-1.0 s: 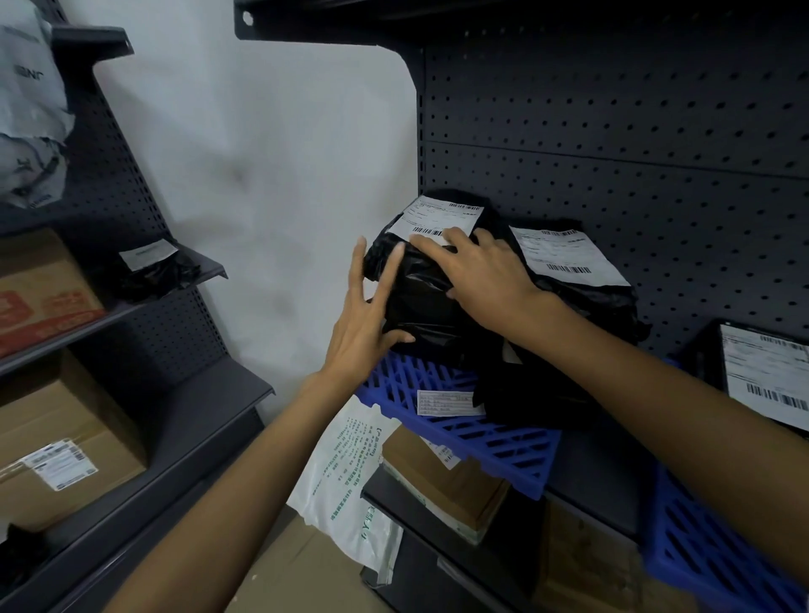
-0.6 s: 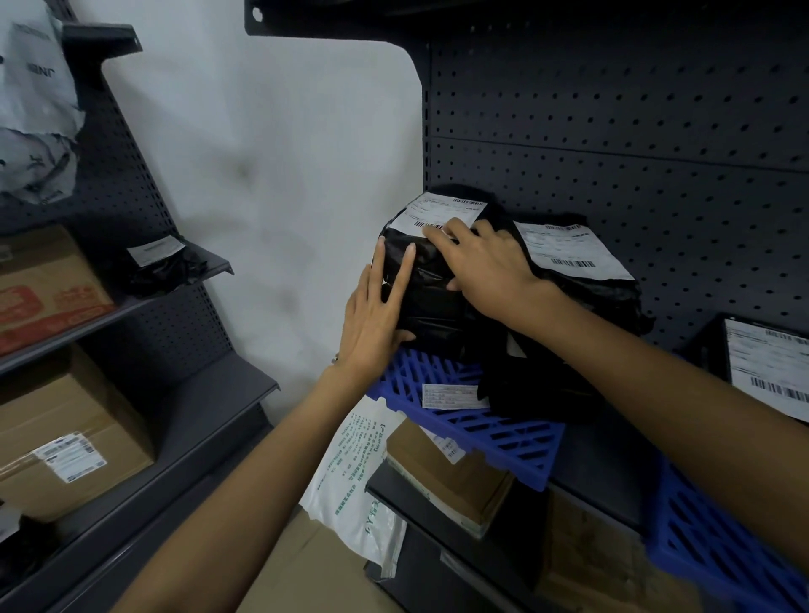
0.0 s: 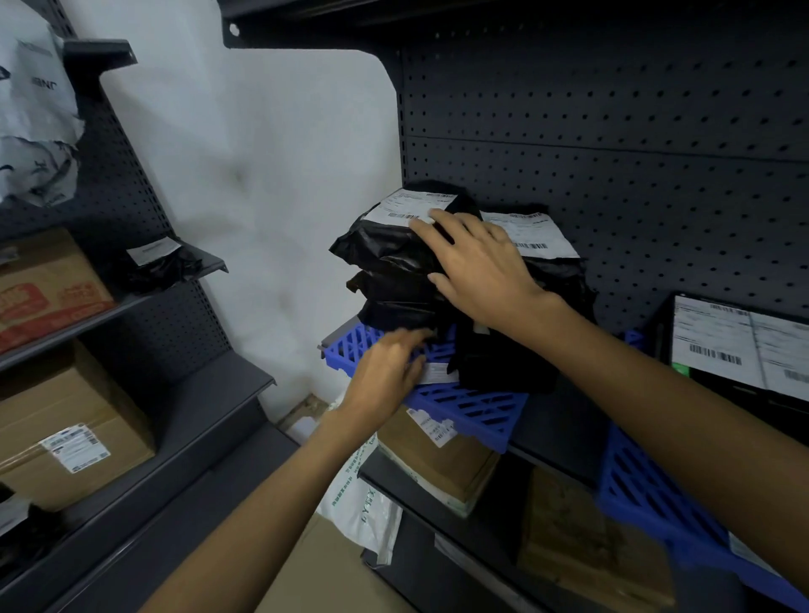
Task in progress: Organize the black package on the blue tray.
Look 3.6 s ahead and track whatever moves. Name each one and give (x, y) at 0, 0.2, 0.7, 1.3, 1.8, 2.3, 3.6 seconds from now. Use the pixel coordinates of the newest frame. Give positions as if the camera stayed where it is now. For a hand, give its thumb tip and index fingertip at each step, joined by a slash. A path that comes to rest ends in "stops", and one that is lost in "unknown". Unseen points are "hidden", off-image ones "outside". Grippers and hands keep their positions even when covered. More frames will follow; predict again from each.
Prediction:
black plastic package with white label: (537, 259) (537, 259) (515, 270) (513, 268) (512, 266) (495, 266) (471, 263)
left hand: (420, 354)/(429, 326) (442, 388)/(451, 371) (425, 404)/(436, 389) (507, 389)/(526, 291) (474, 352)/(532, 273) (462, 353)/(504, 277) (411, 252)/(404, 214)
right hand: (435, 274)/(418, 216) (464, 284)/(447, 231) (528, 313)/(512, 264) (562, 322)/(558, 250) (558, 337)/(556, 251) (542, 318)/(534, 252) (494, 347)/(480, 245)

